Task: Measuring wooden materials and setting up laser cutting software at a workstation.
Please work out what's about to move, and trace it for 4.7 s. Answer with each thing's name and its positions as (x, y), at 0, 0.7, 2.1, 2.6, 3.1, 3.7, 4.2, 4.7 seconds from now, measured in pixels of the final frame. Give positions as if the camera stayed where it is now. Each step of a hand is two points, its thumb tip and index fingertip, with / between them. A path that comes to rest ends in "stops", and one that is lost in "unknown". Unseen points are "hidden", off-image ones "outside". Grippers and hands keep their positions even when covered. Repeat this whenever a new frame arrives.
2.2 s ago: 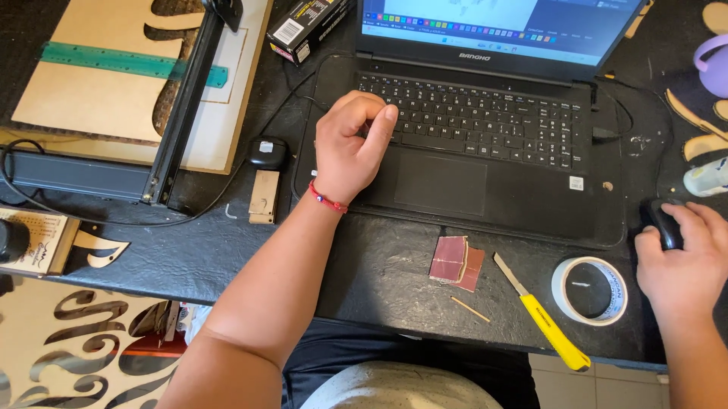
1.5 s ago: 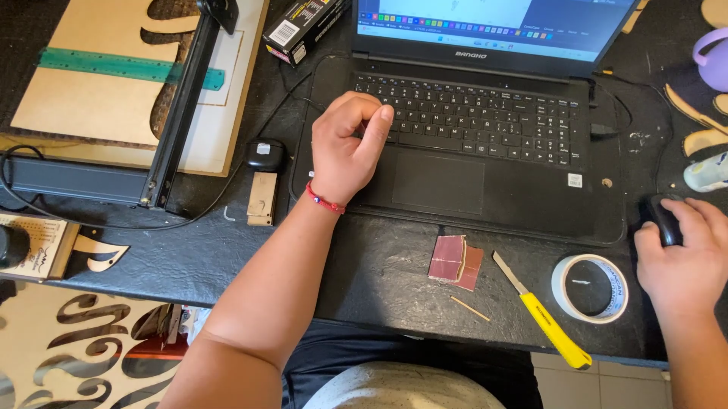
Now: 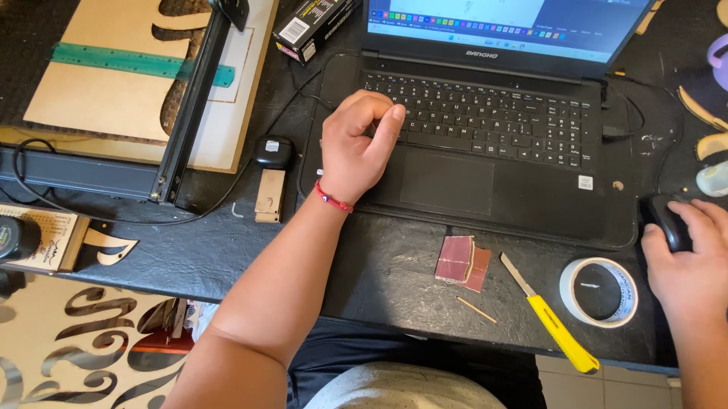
right hand: (654, 227)/(670, 207) (658, 228)/(671, 208) (664, 229)/(678, 207) (662, 225)/(677, 204) (661, 226)/(675, 206) (661, 228)/(685, 204) (665, 229)/(678, 207) (662, 229)/(677, 208)

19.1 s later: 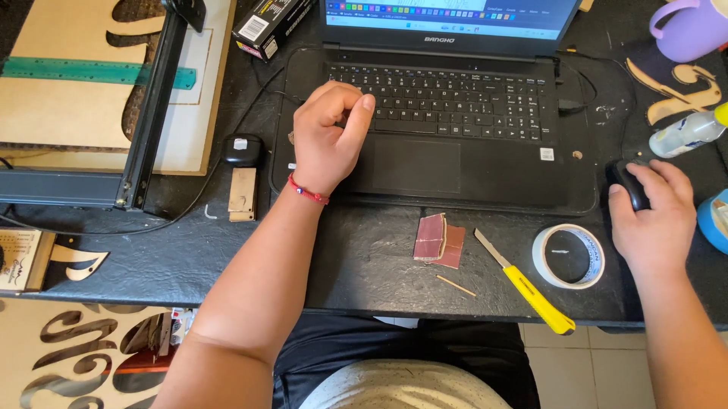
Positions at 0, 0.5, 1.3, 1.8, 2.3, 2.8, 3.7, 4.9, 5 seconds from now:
right hand: (619, 187)/(632, 166) (623, 188)/(632, 170) (625, 188)/(634, 170) (623, 189)/(636, 167) (617, 184)/(611, 160) (627, 189)/(639, 168) (625, 187)/(647, 159) (624, 188)/(637, 167) (623, 188)/(636, 167)

